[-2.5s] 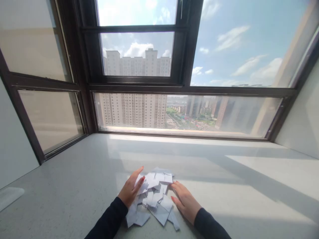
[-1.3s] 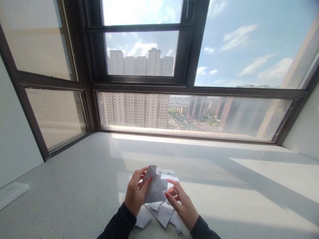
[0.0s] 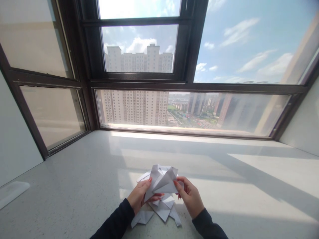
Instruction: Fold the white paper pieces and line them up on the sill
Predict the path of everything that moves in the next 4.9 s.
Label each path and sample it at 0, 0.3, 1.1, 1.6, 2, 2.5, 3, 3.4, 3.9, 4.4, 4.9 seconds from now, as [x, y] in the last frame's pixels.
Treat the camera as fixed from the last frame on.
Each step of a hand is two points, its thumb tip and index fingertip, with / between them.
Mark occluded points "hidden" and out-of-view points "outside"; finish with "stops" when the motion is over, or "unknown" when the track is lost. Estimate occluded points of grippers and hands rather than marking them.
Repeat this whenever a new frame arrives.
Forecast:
white folded paper airplane bundle: [161, 182] [160, 188] [162, 189] [162, 190] [157, 184] [133, 168] [137, 170] [136, 169] [145, 176] [152, 182] [154, 183]
left hand: [153, 178]/[159, 182] [156, 182]/[162, 189] [164, 199]/[168, 197] [165, 201]/[170, 199] [160, 187]/[166, 195] [139, 168]/[144, 167] [141, 169]/[147, 171] [141, 169]/[146, 171] [149, 175]/[153, 187] [149, 176]/[158, 197] [152, 178]/[166, 195]
right hand: [175, 183]/[173, 183] [171, 188]/[169, 188] [170, 188]/[168, 184] [169, 187]/[171, 192] [175, 183]/[170, 179] [172, 193]/[165, 184] [173, 191]/[165, 186] [176, 185]/[170, 182] [177, 189]/[171, 179] [174, 193]/[165, 180] [175, 193]/[164, 183]

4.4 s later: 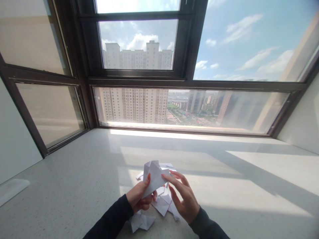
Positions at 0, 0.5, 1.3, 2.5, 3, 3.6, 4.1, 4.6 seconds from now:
white folded paper airplane bundle: [152, 178] [153, 180] [153, 179] [158, 182] [160, 187] [167, 183] stops
left hand: [149, 173]/[157, 193] [151, 174]/[165, 190] [154, 176]/[163, 187] [159, 182]/[171, 195] [157, 182]/[168, 203] [163, 190]/[164, 209] [165, 196]/[163, 208] [163, 190]/[167, 199]
right hand: [173, 188]/[164, 177] [174, 189]/[164, 179] [172, 189]/[163, 175] [167, 182]/[162, 181] [164, 187]/[164, 191] [170, 180]/[168, 181] [173, 178]/[172, 184] [172, 179]/[169, 182]

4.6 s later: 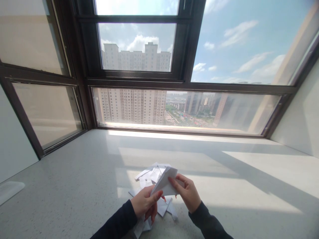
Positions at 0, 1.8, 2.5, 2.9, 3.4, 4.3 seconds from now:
white folded paper airplane bundle: [166, 183] hidden [197, 167] stops
white folded paper square: hidden hidden hidden hidden [150, 186] [149, 178]
left hand: [161, 190]/[165, 199] [142, 168]/[143, 183] [142, 168]/[143, 183] [142, 169]/[143, 183] [141, 169]/[143, 183] [147, 174]/[141, 164]

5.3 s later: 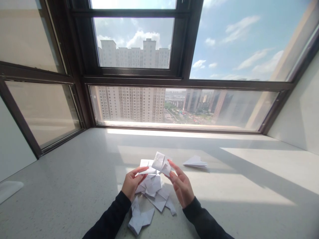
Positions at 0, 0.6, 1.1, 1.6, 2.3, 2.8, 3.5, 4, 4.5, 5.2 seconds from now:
white folded paper square: [148, 171] [155, 176] [153, 177] [153, 175] [153, 175] [156, 177] [154, 178] [142, 168] [141, 165] [145, 174]
white folded paper square: [161, 164] [160, 175] [156, 176] hidden hidden hidden hidden hidden hidden hidden
white folded paper square: [159, 200] [159, 200] [159, 200] [159, 200] [159, 200] [159, 200] [159, 200] [159, 200] [161, 182] [168, 177]
left hand: [145, 175]/[148, 169] [151, 177]/[150, 167] [149, 175]/[153, 173] [152, 177]/[151, 168] [150, 173]/[146, 162] [152, 176]/[152, 165] [156, 184]/[161, 179] [144, 174]/[147, 168] [143, 174]/[143, 169] [150, 178]/[151, 168]
right hand: [172, 173]/[170, 161] [167, 175]/[166, 169] [162, 180]/[159, 173] [159, 185]/[157, 171] [160, 183]/[159, 171] [160, 181]/[161, 170] [159, 183]/[162, 171] [160, 184]/[166, 178] [161, 181]/[166, 186] [175, 169]/[172, 174]

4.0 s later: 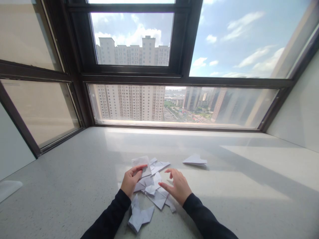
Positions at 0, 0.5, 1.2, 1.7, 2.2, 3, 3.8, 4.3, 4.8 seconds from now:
white folded paper square: [142, 166] [140, 163] [144, 173] [155, 185] [159, 186] [159, 184] [156, 178] [153, 179] [152, 182]
white folded paper square: [159, 197] [161, 181] [167, 175] [163, 182] [161, 186] [159, 184] hidden hidden hidden
left hand: [144, 172]/[146, 166] [142, 173]/[143, 167] [150, 176]/[150, 166] [162, 197]/[162, 175] [162, 196]/[163, 178] [160, 190]/[150, 163] [153, 176]/[155, 170] [150, 171]/[151, 167] [148, 171]/[147, 162]
right hand: [160, 183]/[166, 176] [161, 180]/[166, 184] [174, 168]/[172, 172] [167, 174]/[166, 176] [164, 177]/[163, 178] [164, 175]/[166, 166] [162, 178]/[163, 183] [158, 183]/[157, 186] [155, 187]/[153, 181]

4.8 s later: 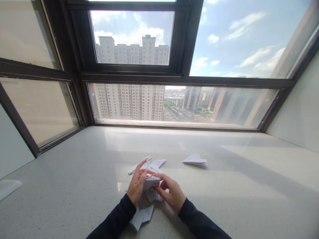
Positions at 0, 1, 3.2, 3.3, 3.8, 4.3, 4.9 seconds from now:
white folded paper square: [152, 182] [155, 182] [156, 182] [156, 181] [155, 180] [189, 172] [199, 174]
left hand: [147, 170]/[147, 161] [149, 172]/[154, 168] unknown
right hand: [155, 187]/[153, 181] [160, 177]/[159, 182] [160, 177]/[160, 184] [161, 176]/[161, 183] [160, 176]/[160, 182] [191, 167]/[195, 174] [203, 170]/[205, 175]

